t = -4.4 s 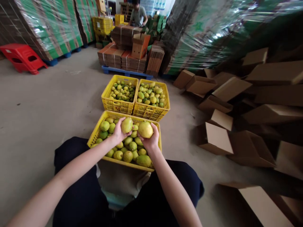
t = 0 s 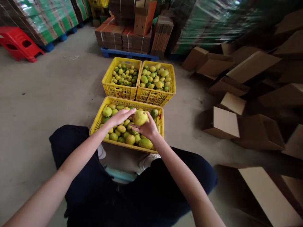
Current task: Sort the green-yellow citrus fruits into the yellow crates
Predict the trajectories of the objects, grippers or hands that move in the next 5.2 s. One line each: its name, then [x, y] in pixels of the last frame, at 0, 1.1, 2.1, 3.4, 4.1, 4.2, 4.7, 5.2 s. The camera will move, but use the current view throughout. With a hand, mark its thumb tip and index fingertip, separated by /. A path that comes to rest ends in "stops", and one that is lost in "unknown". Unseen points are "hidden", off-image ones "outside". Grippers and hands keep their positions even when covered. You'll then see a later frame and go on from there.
yellow citrus fruit: [141, 118] [160, 102] [145, 102] [147, 100] [144, 102] [142, 103] [141, 105] [141, 105]
right hand: [145, 112]/[137, 116] [168, 97]/[160, 97] [138, 104]/[146, 101] [140, 104]/[151, 93] [149, 97]/[147, 99] [148, 97]/[146, 100] [142, 101]/[139, 100] [135, 109]/[139, 102]

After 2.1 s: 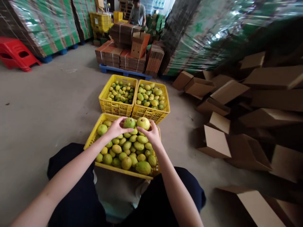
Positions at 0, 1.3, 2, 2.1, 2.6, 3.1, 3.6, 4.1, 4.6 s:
yellow citrus fruit: [143, 124] [145, 123] [142, 125] [141, 126] [139, 128] [139, 129] [137, 129] [141, 128] [141, 126]
left hand: [134, 130]/[130, 119] [134, 129]/[130, 115] [125, 116]/[129, 117] [127, 117]/[130, 118] [131, 121]/[129, 120] [130, 121]/[128, 121] [128, 121]/[128, 120] [125, 119]/[133, 125] [128, 119]/[129, 116]
right hand: [136, 126]/[143, 122] [138, 128]/[150, 117] [148, 122]/[145, 122] [147, 122]/[144, 123] [140, 125]/[137, 122] [133, 133]/[136, 124] [139, 129]/[136, 122] [144, 121]/[137, 123] [142, 124]/[143, 123]

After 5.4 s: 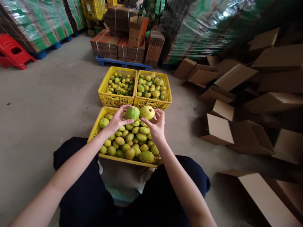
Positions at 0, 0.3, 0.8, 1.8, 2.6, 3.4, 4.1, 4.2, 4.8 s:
yellow citrus fruit: [147, 113] [147, 114] [143, 118] [145, 123] [143, 129] [144, 124] [142, 125] [142, 126] [145, 129]
green citrus fruit: [132, 114] [133, 114] [129, 118] [125, 114] [125, 127] [124, 118] [128, 121] [128, 122] [125, 124]
left hand: [134, 121]/[130, 107] [132, 116]/[132, 108] [131, 114]/[132, 112] [120, 103]/[128, 109] [128, 109]/[128, 123] [123, 111]/[130, 115] [127, 115]/[132, 119] [127, 114]/[132, 118] [127, 113]/[129, 116]
right hand: [141, 118]/[154, 112] [141, 117]/[154, 113] [137, 122]/[149, 115] [146, 113]/[143, 115] [139, 130]/[137, 123] [145, 117]/[142, 118] [144, 117]/[143, 119] [143, 118]/[143, 118] [147, 118]/[142, 119]

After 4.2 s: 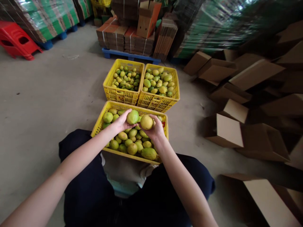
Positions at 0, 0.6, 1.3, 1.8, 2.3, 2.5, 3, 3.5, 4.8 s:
yellow citrus fruit: [147, 122] [150, 126] [147, 126] [146, 125] [150, 121] [148, 118] [149, 118] [150, 113] [146, 115]
green citrus fruit: [133, 117] [129, 120] [129, 121] [129, 120] [125, 112] [125, 111] [129, 113] [133, 112] [131, 111]
left hand: [132, 110]/[137, 113] [132, 108]/[134, 112] [133, 110]/[138, 112] [130, 110]/[138, 111] [123, 102]/[128, 105] [124, 106]/[130, 105] [130, 104]/[132, 108] [142, 120]/[135, 105] [129, 106]/[132, 101]
right hand: [149, 115]/[149, 115] [154, 114]/[148, 116] [150, 115]/[145, 116] [148, 115]/[144, 115] [154, 111]/[150, 112] [155, 113]/[148, 112] [152, 108]/[147, 113] [141, 119]/[153, 106] [147, 116]/[149, 109]

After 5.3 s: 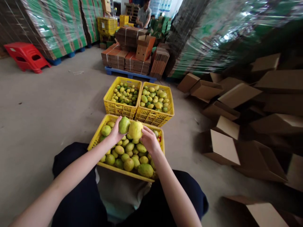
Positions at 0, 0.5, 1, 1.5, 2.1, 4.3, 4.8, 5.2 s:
yellow citrus fruit: [135, 130] [139, 134] [137, 135] [145, 131] [144, 134] [137, 189] [131, 216] outside
green citrus fruit: [124, 125] [125, 133] [125, 130] [125, 128] [123, 129] hidden hidden hidden
left hand: [123, 115]/[126, 119] [125, 121]/[129, 121] [125, 119]/[129, 123] [124, 118]/[126, 121] [121, 121]/[126, 122] [123, 153]/[118, 155] [116, 166]/[114, 163] [117, 165]/[115, 162]
right hand: [141, 129]/[140, 125] [136, 133]/[137, 127] [131, 142]/[136, 128] [150, 125]/[146, 126] [148, 128]/[144, 127] [138, 173]/[134, 175] [133, 202]/[127, 197] [139, 212]/[134, 205]

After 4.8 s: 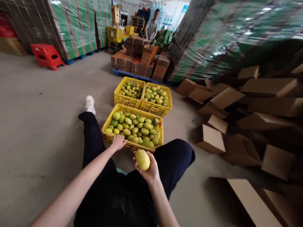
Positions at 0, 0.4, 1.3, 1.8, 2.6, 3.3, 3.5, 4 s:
yellow citrus fruit: [143, 160] [147, 165] [140, 148] hidden hidden hidden hidden hidden
large light-green citrus fruit: [116, 116] [116, 116] [116, 116] [116, 116] [118, 116] [144, 140] [158, 145] [171, 171]
left hand: [127, 141]/[124, 141] [128, 140]/[125, 140] [128, 141]/[127, 145] [127, 139]/[126, 143] [117, 124]/[119, 119] [142, 136]/[142, 141] [140, 134]/[140, 140] [135, 121]/[136, 117]
right hand: [144, 151]/[139, 150] [148, 156]/[144, 154] [142, 142]/[136, 142] [150, 105]/[151, 105] [143, 146]/[144, 143] [139, 142]/[145, 132] [157, 145]/[159, 141] [181, 173]/[170, 166]

